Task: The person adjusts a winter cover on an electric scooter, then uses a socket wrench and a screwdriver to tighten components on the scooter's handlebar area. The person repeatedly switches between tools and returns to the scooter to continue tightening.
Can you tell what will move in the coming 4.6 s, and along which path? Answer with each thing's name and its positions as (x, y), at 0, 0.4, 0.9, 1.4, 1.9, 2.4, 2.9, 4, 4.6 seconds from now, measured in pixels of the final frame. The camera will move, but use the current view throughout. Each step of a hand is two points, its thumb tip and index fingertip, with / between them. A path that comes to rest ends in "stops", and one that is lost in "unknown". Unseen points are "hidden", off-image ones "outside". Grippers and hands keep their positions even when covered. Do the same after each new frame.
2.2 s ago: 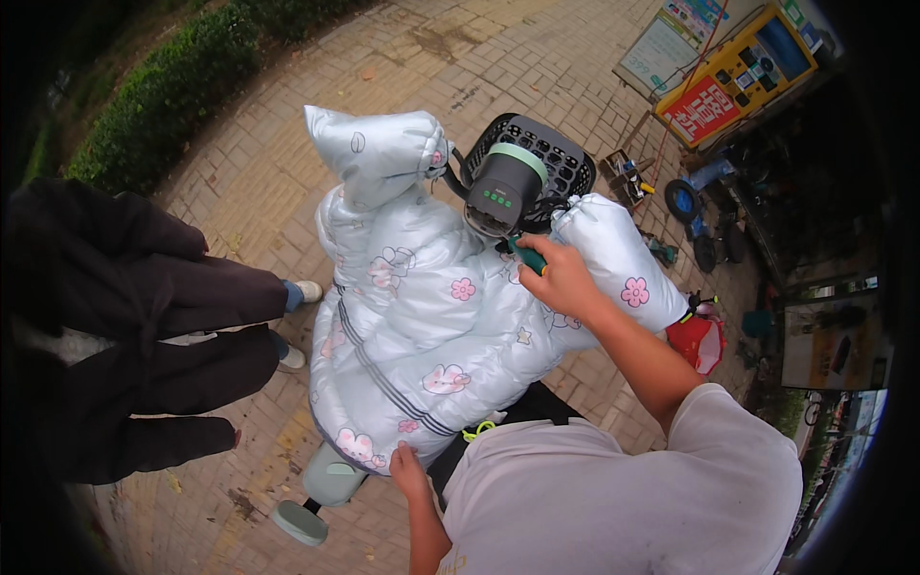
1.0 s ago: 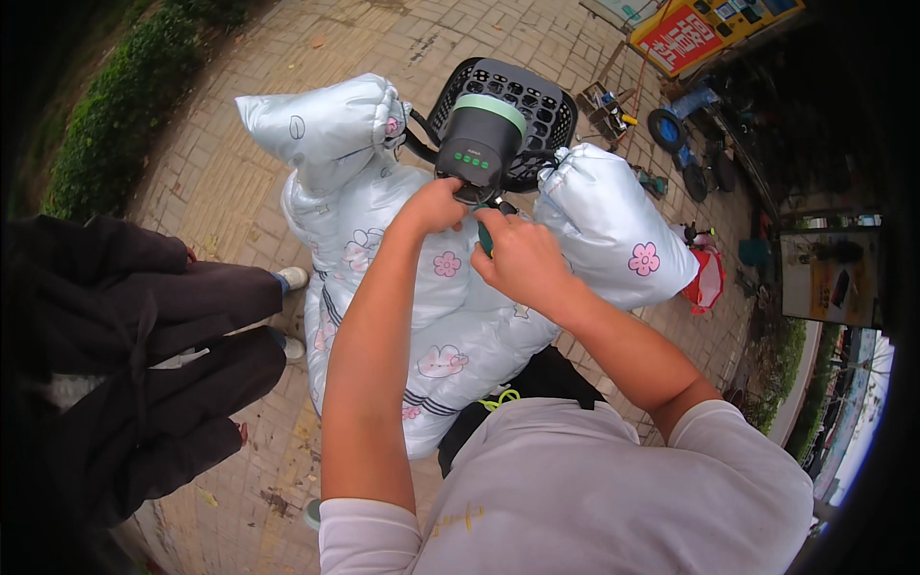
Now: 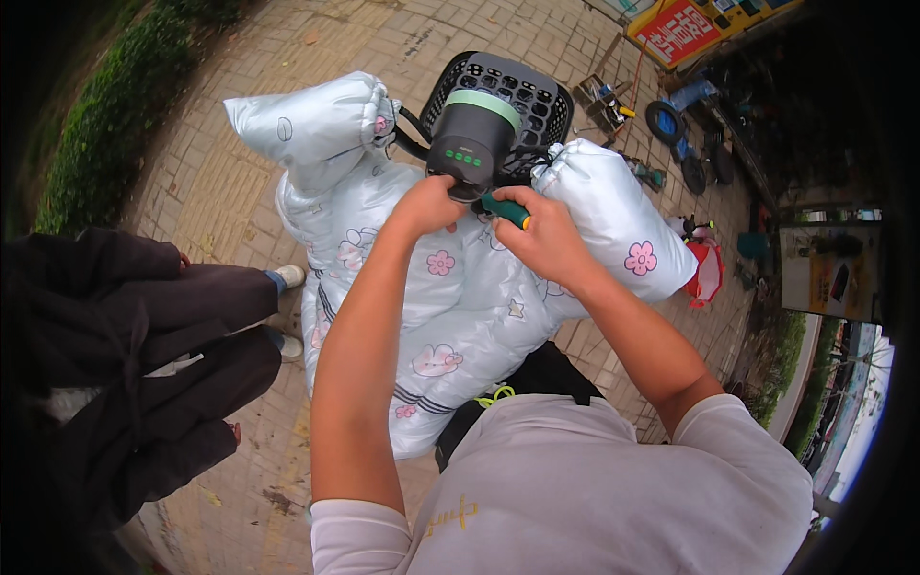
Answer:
green-handled screwdriver: (500, 208) (500, 206) (498, 202) (492, 193) (492, 195) (510, 217) (517, 309) (740, 352) (775, 362)
small metal screw: hidden hidden hidden hidden hidden hidden (435, 261) (728, 287) hidden
left hand: (457, 209)/(461, 196) (458, 212)/(459, 198) (461, 212)/(459, 198) (460, 213)/(455, 202) (458, 214)/(452, 199) (459, 219)/(458, 193) (427, 252)/(426, 255) (724, 300)/(721, 296) (773, 358)/(769, 360)
right hand: (499, 224)/(500, 198) (497, 220)/(499, 196) (496, 218)/(499, 193) (490, 207)/(494, 188) (491, 209)/(494, 188) (507, 240)/(508, 213) (548, 357)/(533, 325) (733, 366)/(733, 356) (772, 358)/(773, 366)

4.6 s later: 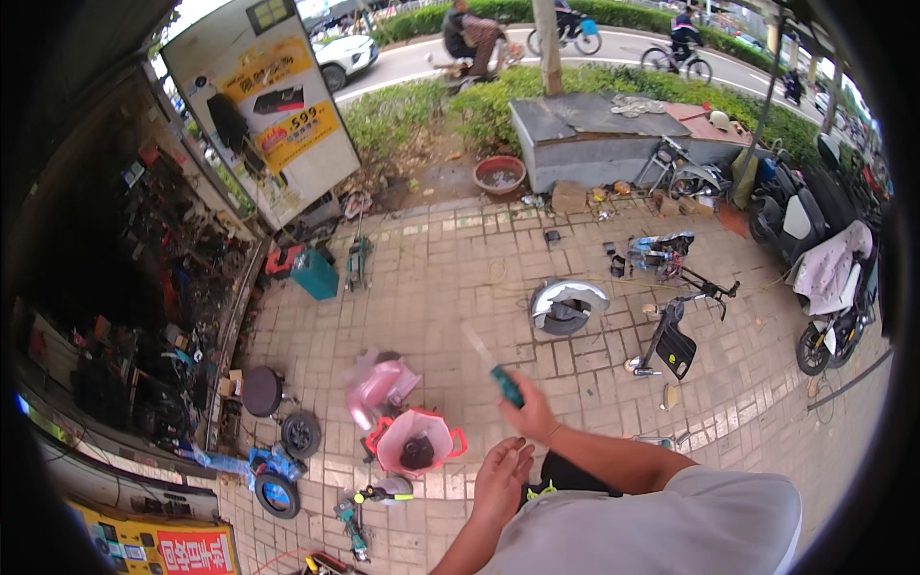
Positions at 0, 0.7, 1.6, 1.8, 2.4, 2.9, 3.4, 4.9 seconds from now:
green-handled screwdriver: (496, 371) (383, 228) (223, 232) (183, 217) (165, 216) (155, 194) hidden hidden
left hand: (510, 451)/(516, 442) (430, 469)/(436, 469) (227, 280)/(230, 288) (252, 328)/(259, 332) (203, 333)/(207, 334) (206, 313)/(207, 314) (171, 289)/(171, 290) (137, 260)/(139, 259)
right hand: (498, 400)/(505, 370) (394, 231)/(393, 227) (227, 230)/(230, 232) (188, 219)/(188, 214) (170, 220)/(169, 213) (154, 201)/(158, 195) (138, 208)/(135, 205) (142, 251)/(136, 250)

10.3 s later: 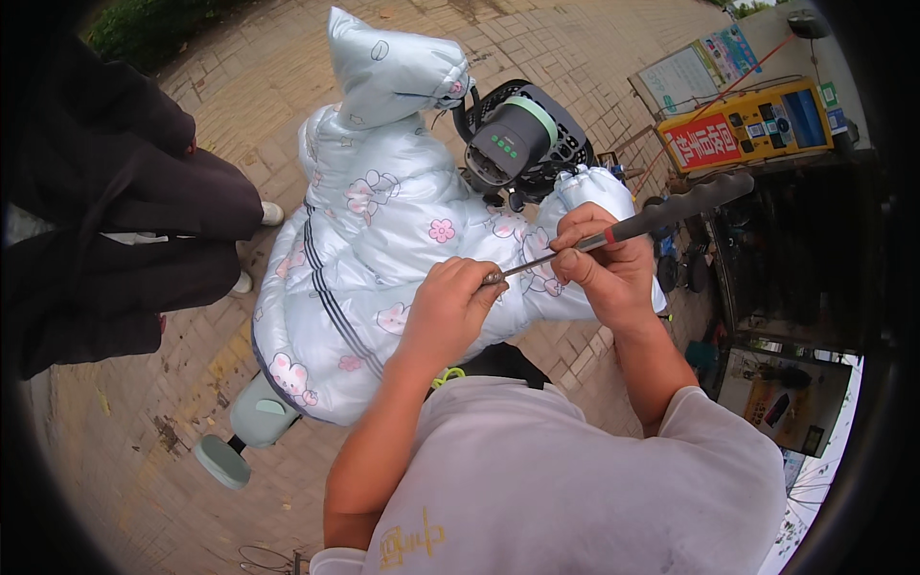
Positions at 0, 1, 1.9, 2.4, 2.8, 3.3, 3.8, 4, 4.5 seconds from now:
ratchet socket wrench with black grip: (611, 234) (593, 177) (559, 173) (556, 165) (562, 196) (551, 191) (555, 191) (561, 202) (578, 170)
left hand: (502, 288)/(495, 275) (285, 356)/(267, 350) (280, 350)/(266, 351) (281, 349)/(266, 351) unknown
right hand: (547, 269)/(546, 257) (550, 176)/(553, 166) (522, 173)/(520, 162) (512, 171)/(507, 161) (517, 185)/(507, 172) (512, 181)/(503, 169) (511, 179)/(504, 168) (517, 186)/(507, 175) (524, 175)/(512, 164)

